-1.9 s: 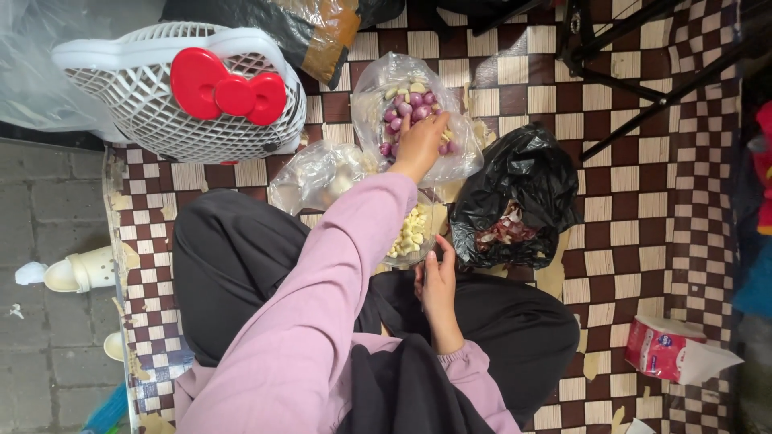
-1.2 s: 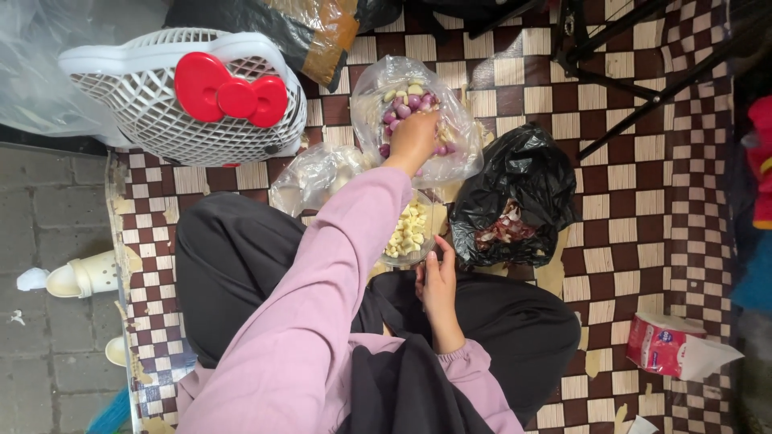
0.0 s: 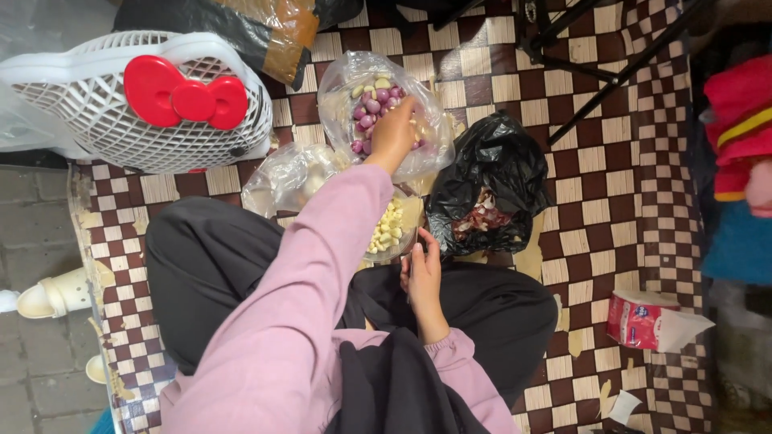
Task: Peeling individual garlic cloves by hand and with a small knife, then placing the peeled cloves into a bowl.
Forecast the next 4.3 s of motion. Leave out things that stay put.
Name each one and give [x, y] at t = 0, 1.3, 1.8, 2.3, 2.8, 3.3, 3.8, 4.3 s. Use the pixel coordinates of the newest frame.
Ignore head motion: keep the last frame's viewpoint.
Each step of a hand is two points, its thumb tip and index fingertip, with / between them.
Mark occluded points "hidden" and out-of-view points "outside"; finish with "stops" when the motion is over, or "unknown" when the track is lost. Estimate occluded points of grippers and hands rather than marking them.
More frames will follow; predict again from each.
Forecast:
small kitchen knife: [417, 237] [359, 261] [356, 257] [384, 249] [397, 240] [417, 241] [416, 242] [404, 257]
peeled garlic clove: [413, 106] [359, 258] [364, 255] [367, 248] hidden hidden hidden hidden
peeled garlic clove: hidden hidden hidden hidden hidden [369, 91] [375, 95] [374, 204]
left hand: [410, 133]/[413, 105] [360, 260]/[357, 252] [358, 256]/[358, 250] [368, 250]/[364, 242] [370, 168]/[372, 155] [360, 97]/[360, 99] [378, 107]/[367, 101] [375, 209]/[371, 184]
right hand: [420, 245]/[420, 230] [366, 289]/[363, 260] [362, 278]/[359, 253] [389, 257]/[383, 240] [400, 251]/[401, 228] [417, 252]/[419, 231] [415, 252]/[416, 231] [408, 268]/[413, 237]

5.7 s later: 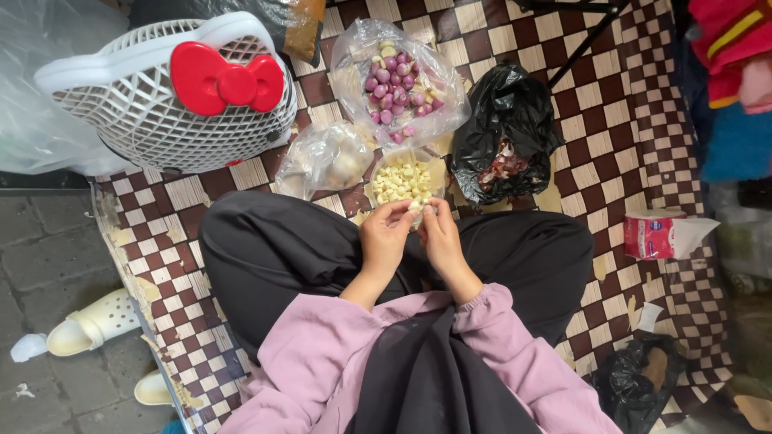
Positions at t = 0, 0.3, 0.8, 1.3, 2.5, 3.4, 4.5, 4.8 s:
small kitchen knife: [428, 204] [425, 204] [413, 200] [419, 203] [462, 192] [462, 191] [417, 214] [411, 224]
peeled garlic clove: hidden hidden hidden hidden hidden [408, 35] [420, 211] [416, 225]
left hand: [412, 213]/[407, 200] [404, 203]/[399, 191] [411, 202]/[404, 195] [415, 208]/[414, 204] [386, 58]/[386, 55] [408, 47]/[408, 32] [423, 221]/[412, 207] [415, 233]/[406, 226]
right hand: [429, 209]/[421, 203] [433, 211]/[428, 193] [424, 214]/[412, 201] [426, 209]/[417, 205] [472, 193]/[470, 179] [471, 189]/[470, 176] [432, 243]/[427, 208] [425, 248]/[419, 224]

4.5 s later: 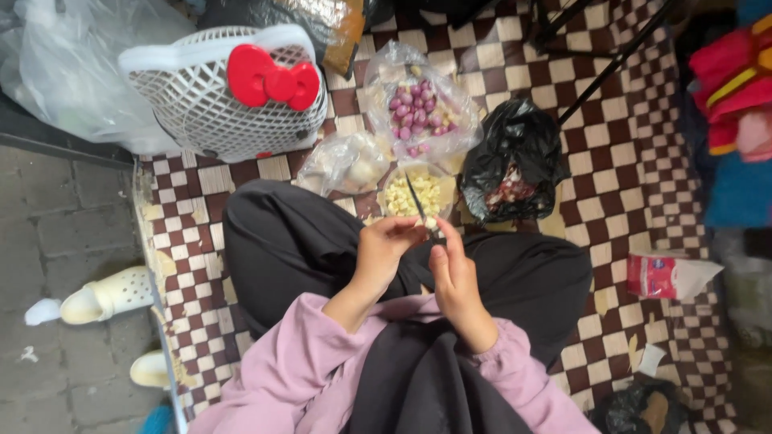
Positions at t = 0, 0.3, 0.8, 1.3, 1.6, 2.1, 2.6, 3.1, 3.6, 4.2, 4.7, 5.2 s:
peeled garlic clove: [428, 223] [423, 236] [428, 234] [416, 228] [417, 227] [415, 222] stops
left hand: [430, 232]/[421, 219] [422, 243]/[414, 236] [423, 240]/[418, 233] [411, 230]/[411, 223] [412, 226]/[411, 225] [412, 226]/[411, 224] [410, 227]/[410, 221] [413, 225]/[415, 221] [417, 228]/[412, 220] [412, 225]/[408, 211] [404, 225]/[410, 219] [408, 220]/[411, 213]
right hand: [438, 249]/[435, 218] [430, 255]/[426, 234] [436, 240]/[433, 232] [437, 243]/[429, 224] [422, 248]/[420, 226] [420, 241]/[420, 222] [419, 236]/[420, 220] [420, 236]/[422, 222] [428, 227]/[422, 220] [437, 233]/[437, 214] [423, 240]/[418, 221] [420, 237]/[417, 218]

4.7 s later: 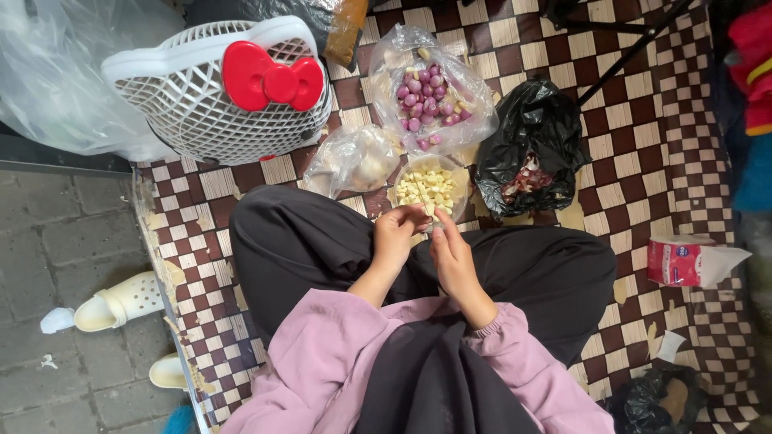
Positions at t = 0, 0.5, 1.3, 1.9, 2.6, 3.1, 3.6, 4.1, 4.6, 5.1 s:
small kitchen knife: [432, 215] [432, 216] [431, 212] [435, 213] [436, 214] [435, 213] [434, 213] [438, 216] [437, 217] [453, 217]
left hand: [416, 216]/[422, 210] [421, 212]/[424, 204] [424, 215]/[424, 208] [431, 220]/[430, 215] stops
right hand: [437, 233]/[431, 212] [434, 231]/[430, 210] [438, 226]/[429, 213] [446, 223]/[434, 216] [442, 226]/[435, 217] [444, 222]/[434, 217] [447, 220]/[436, 217] [450, 217]/[437, 216] [448, 218]/[438, 217] [461, 208]/[458, 196]

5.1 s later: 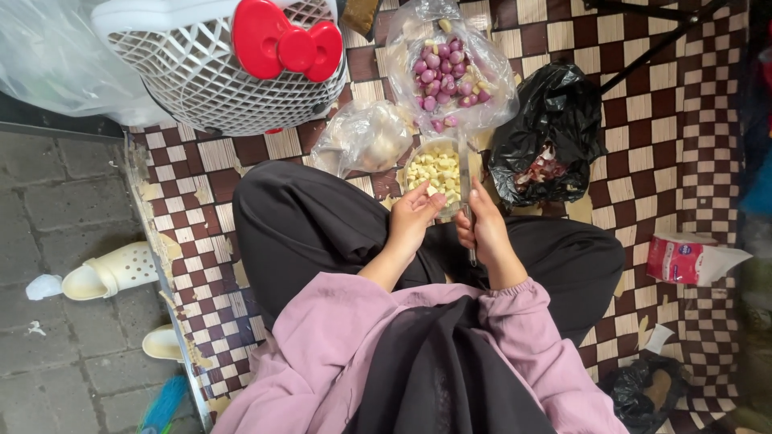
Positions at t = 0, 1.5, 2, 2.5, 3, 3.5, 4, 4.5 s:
small kitchen knife: [466, 199] [507, 196] [499, 198] [500, 194] [505, 195] [503, 216] [445, 207] [447, 208]
peeled garlic clove: hidden hidden hidden [442, 29] [468, 16] [451, 189] [446, 199] [447, 203]
left hand: [445, 198]/[428, 186] [437, 51]/[438, 43] [435, 47]/[437, 47] [431, 42]/[432, 47] [471, 40]/[464, 32] [455, 194]/[447, 179] [441, 203]/[439, 193] [441, 209]/[442, 198]
right hand: [476, 190]/[472, 177] [517, 199]/[509, 185] [507, 201]/[498, 186] [511, 200]/[503, 184] [515, 197]/[509, 181] [517, 223]/[510, 196] [452, 225]/[453, 198] [451, 227]/[451, 200]

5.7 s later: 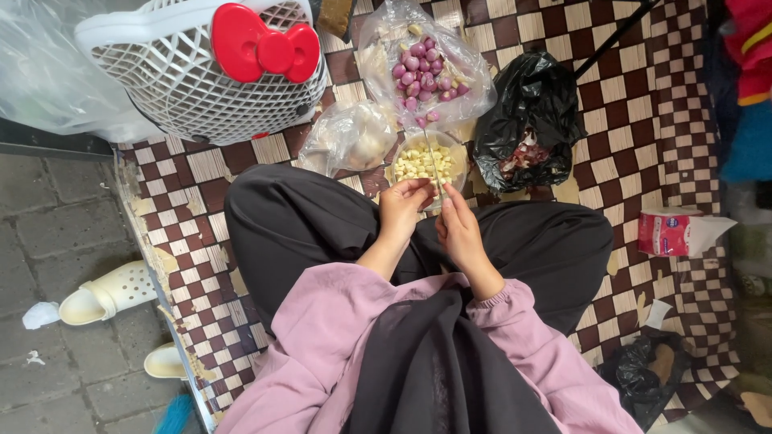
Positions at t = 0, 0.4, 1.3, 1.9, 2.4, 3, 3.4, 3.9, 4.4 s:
small kitchen knife: [440, 190] [436, 188] [441, 185] [466, 197] [476, 189] [479, 183] [477, 182] [486, 180] [439, 201]
peeled garlic clove: hidden hidden hidden hidden hidden hidden hidden [464, 117] [429, 196]
left hand: [432, 186]/[428, 178] [432, 187]/[429, 182] [435, 195]/[438, 190] [424, 188]/[425, 174] [425, 144]/[430, 123] [424, 46]/[429, 39] [427, 37]/[427, 37] [467, 124]/[457, 103] [428, 202]/[428, 194]
right hand: [449, 202]/[441, 183] [442, 203]/[435, 186] [443, 193]/[438, 184] [469, 205]/[466, 187] [483, 195]/[480, 178] [488, 189]/[479, 175] [487, 188]/[476, 177] [494, 189]/[489, 170] [445, 217]/[447, 183]

